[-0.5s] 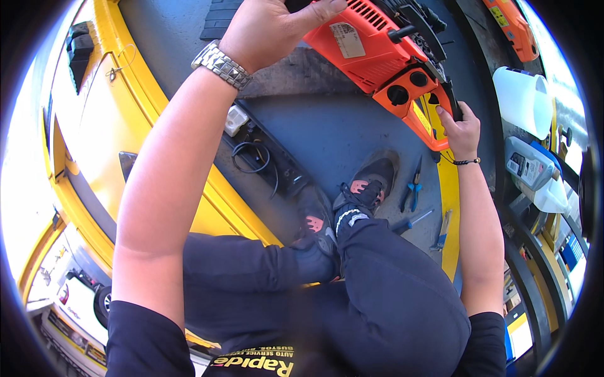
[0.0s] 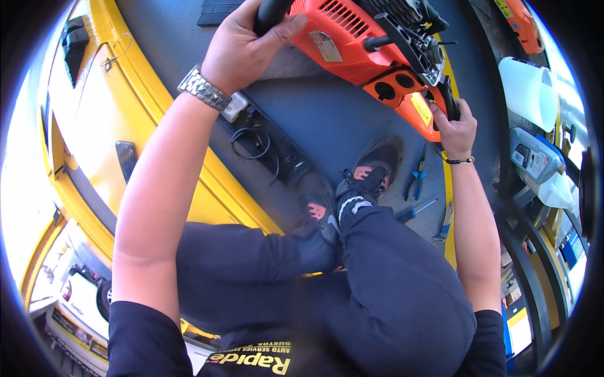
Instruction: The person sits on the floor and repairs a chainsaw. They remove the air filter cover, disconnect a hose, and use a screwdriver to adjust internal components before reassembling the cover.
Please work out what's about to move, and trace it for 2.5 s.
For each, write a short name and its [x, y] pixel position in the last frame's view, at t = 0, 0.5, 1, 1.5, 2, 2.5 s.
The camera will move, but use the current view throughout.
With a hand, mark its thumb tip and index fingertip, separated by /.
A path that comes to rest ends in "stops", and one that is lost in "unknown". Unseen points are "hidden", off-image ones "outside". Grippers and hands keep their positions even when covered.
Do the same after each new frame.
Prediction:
orange and black chainsaw: [373, 26] [347, 44] [347, 44] [327, 35] [312, 33] [305, 48]
left hand: [302, 21]/[292, 14] [264, 64]/[260, 55] [257, 72]/[246, 61] [235, 118]/[223, 104] [225, 111]/[218, 109] [227, 119]/[216, 113]
right hand: [432, 104]/[442, 102] [401, 120]/[413, 118] [401, 121]/[414, 119] [399, 123]/[415, 122] [424, 118]/[433, 113] unknown

